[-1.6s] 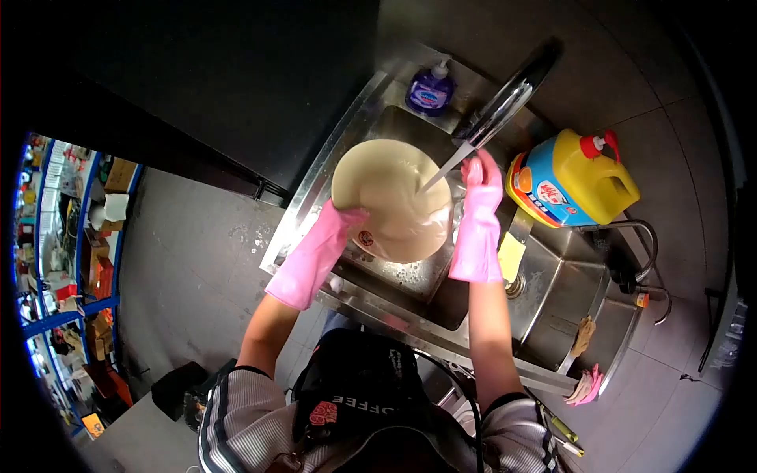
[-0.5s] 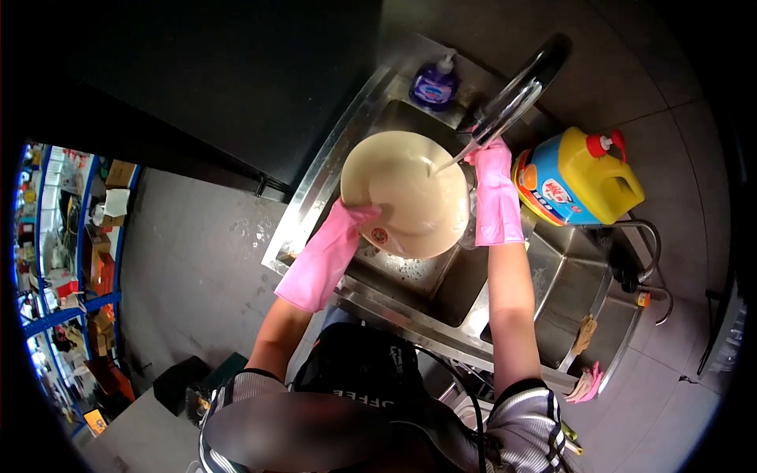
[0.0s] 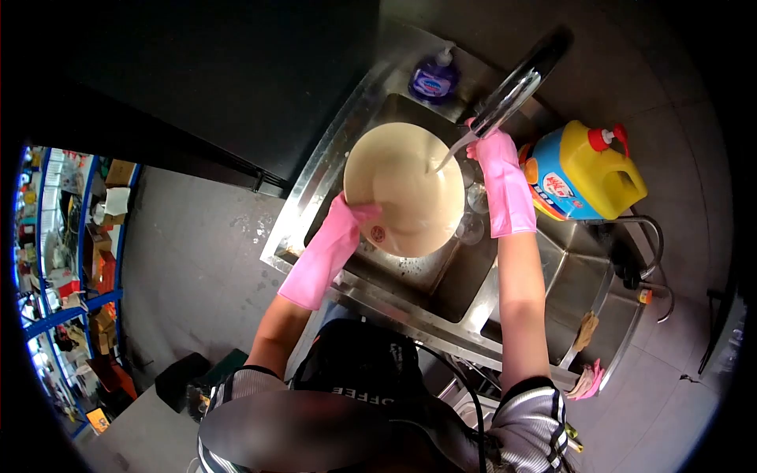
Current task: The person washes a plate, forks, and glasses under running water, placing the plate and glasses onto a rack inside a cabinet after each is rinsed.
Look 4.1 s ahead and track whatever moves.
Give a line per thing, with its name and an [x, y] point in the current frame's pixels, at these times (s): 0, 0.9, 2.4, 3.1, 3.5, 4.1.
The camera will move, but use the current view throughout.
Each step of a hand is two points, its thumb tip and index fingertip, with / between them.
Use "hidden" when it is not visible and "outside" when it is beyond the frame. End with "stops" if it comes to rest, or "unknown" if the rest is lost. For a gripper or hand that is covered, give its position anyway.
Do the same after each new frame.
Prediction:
cream plate with red logo: [403, 189] [405, 195] [400, 179] [468, 205] [464, 214] [409, 177]
left hand: [375, 211]/[377, 183] [375, 218]/[377, 186] [370, 196]/[377, 176] [467, 145]/[460, 134] [460, 155]/[456, 169] [377, 182]/[385, 162]
right hand: [473, 123]/[468, 129] [469, 120]/[468, 136] [436, 171]/[440, 163] [483, 222]/[494, 217] [493, 235]/[499, 230] [441, 173]/[456, 175]

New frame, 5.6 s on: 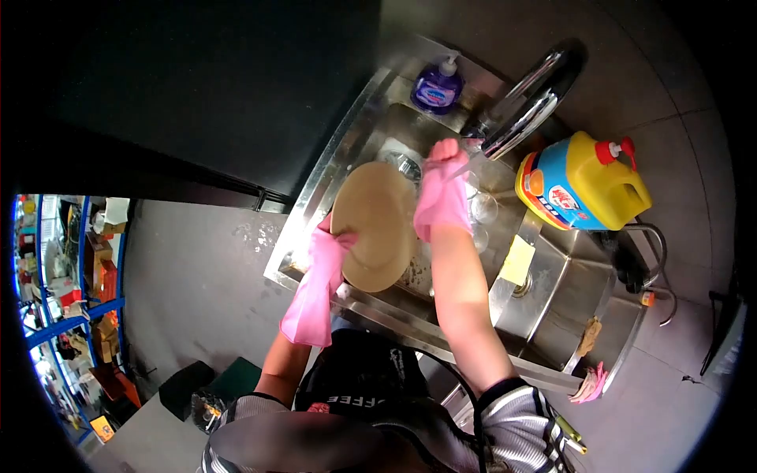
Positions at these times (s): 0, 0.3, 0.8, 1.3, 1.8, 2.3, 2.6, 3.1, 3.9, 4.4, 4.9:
cream plate with red logo: [374, 227] [376, 229] [385, 236] [429, 225] [496, 259] [505, 277] [497, 275] [487, 273] [459, 216] [416, 195] [415, 206]
left hand: [352, 236]/[350, 212] [353, 235]/[353, 213] [360, 244]/[366, 219] [407, 216]/[408, 203] [428, 146]/[459, 146] [446, 166]/[463, 168] [452, 174]/[455, 177] [464, 208]/[480, 185] [424, 193]/[435, 192] [391, 211]/[395, 196] [392, 219]/[395, 204]
right hand: [460, 135]/[450, 132] [405, 150]/[411, 146] [409, 168]/[418, 142] [475, 223]/[463, 213] [526, 286]/[530, 276] [532, 302]/[538, 294] [524, 307]/[526, 296] [515, 299]/[518, 291] [488, 254]/[489, 235] [428, 194]/[453, 183] [408, 169]/[426, 145]

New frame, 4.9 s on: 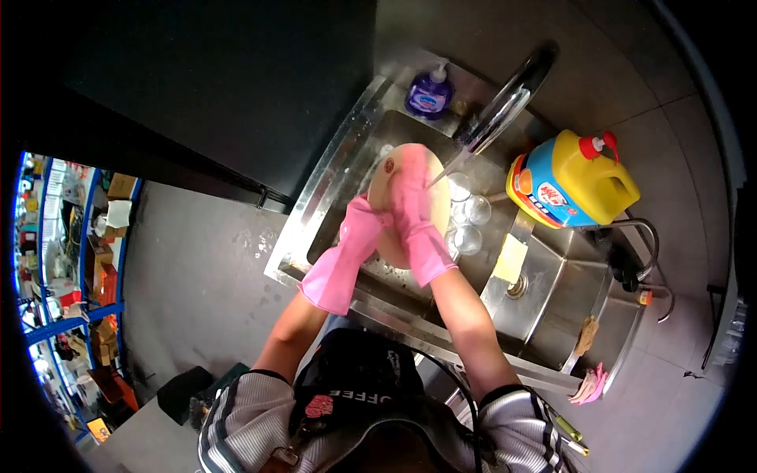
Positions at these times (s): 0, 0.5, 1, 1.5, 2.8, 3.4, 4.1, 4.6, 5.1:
cream plate with red logo: [408, 206] [434, 203] [463, 219] [438, 227] [419, 180] [404, 201] [443, 176] [420, 240] [437, 252]
black-framed glass cabinet door: hidden hidden hidden hidden hidden hidden [171, 156] [192, 132] [180, 90]
left hand: [387, 218]/[389, 203] [411, 185]/[412, 178] [457, 211]/[469, 181] [408, 216]/[414, 196] [417, 211]/[413, 192] [307, 217]/[326, 191] [254, 229]/[266, 221] [216, 175]/[201, 203] [194, 189]/[195, 200]
right hand: [402, 172]/[419, 148] [469, 210]/[469, 204] [487, 230]/[497, 229] [497, 227]/[481, 220] [434, 195]/[430, 195] [428, 191]/[425, 188] [479, 189]/[477, 186] [456, 248]/[453, 238] [466, 277]/[471, 259]

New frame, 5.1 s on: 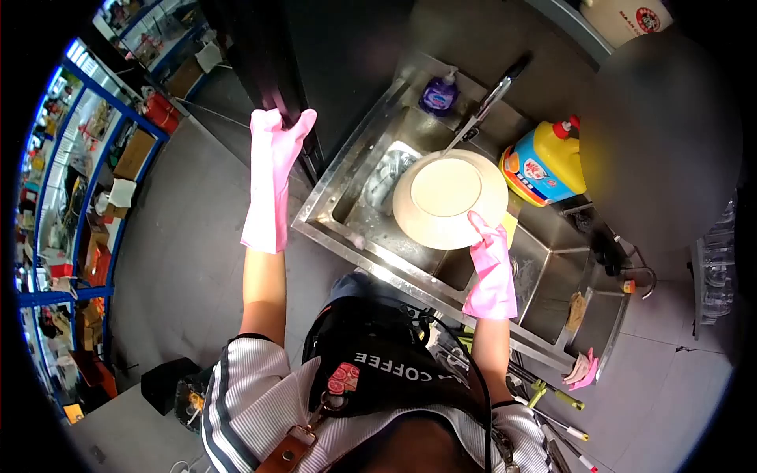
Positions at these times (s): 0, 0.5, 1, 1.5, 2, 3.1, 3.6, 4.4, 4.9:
cream plate with red logo: [450, 199] [431, 192] [433, 212] [423, 205] [392, 187] hidden hidden outside outside
black-framed glass cabinet door: [254, 53] [132, 116] [73, 132] [77, 141] stops
left hand: [277, 114]/[272, 126] [237, 188]/[207, 174] [155, 250]/[149, 256] [381, 249]/[384, 209] [382, 234]/[369, 201] [87, 66]/[85, 66] outside outside outside
right hand: [474, 217]/[476, 206] [453, 192]/[453, 188] [456, 209]/[458, 201] [459, 206]/[453, 194] [372, 198]/[384, 189] [149, 131]/[163, 125] outside outside outside

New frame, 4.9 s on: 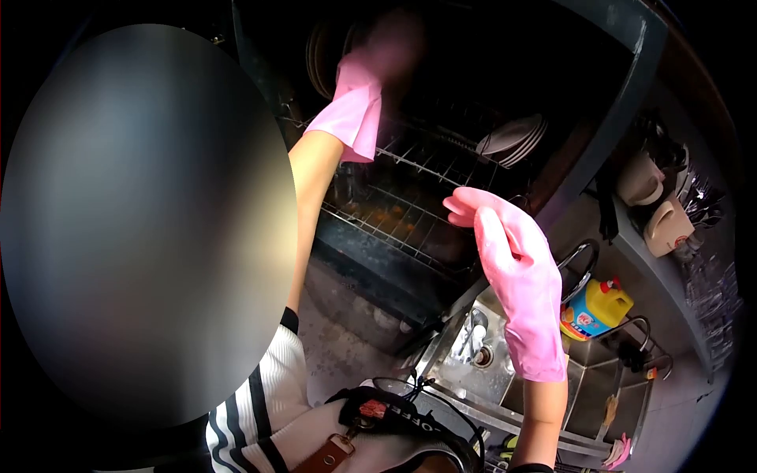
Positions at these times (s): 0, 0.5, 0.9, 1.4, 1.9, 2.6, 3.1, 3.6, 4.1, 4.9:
cream plate with red logo: [388, 61] [376, 52] [372, 56] hidden hidden hidden hidden hidden hidden hidden
bunch of metal forks: [468, 335] [468, 335] [468, 335] [468, 335] [468, 335] [468, 335] [468, 335] [470, 327] [468, 332] [494, 348]
left hand: [365, 59]/[360, 58] [373, 46]/[367, 46] [369, 40]/[360, 42] [366, 59]/[351, 61] [397, 314]/[390, 318] [430, 384]/[423, 391] [437, 380]/[434, 384] [433, 381]/[432, 385] [434, 376]/[433, 377] [484, 351]/[474, 351]
right hand: [489, 213]/[470, 195] [474, 216]/[454, 199] [470, 221]/[456, 203] [543, 248]/[519, 231] [544, 317]/[532, 314] [482, 340]/[482, 339] [471, 336]/[471, 337] [465, 335]/[468, 337] [457, 349]/[457, 348] [487, 346]/[491, 349]

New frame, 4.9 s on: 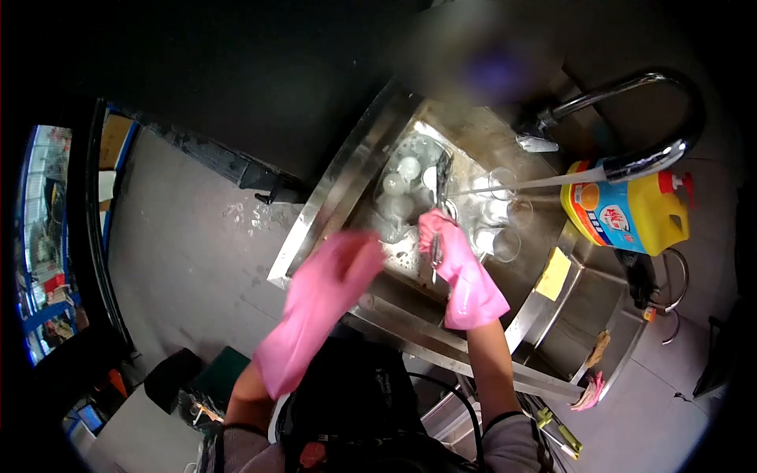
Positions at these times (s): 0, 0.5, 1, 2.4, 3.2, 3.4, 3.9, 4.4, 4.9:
bunch of metal forks: [439, 222] [493, 222] [503, 225] [515, 188] [503, 188] [513, 195] [535, 208] [555, 228] [510, 194]
left hand: [379, 249]/[369, 240] [487, 237]/[497, 246] [514, 243]/[518, 251] [498, 192]/[484, 189] [502, 184]/[501, 150] [517, 192]/[517, 168] [510, 189]/[503, 169] [537, 190]/[528, 207] [498, 222]/[482, 216]
right hand: [425, 218]/[431, 224] [464, 270]/[472, 245] [487, 237]/[479, 223] [533, 178]/[527, 155] [519, 175]/[507, 147] [517, 174]/[513, 161] [567, 201]/[555, 173] [578, 214]/[559, 209] [514, 171]/[503, 150]

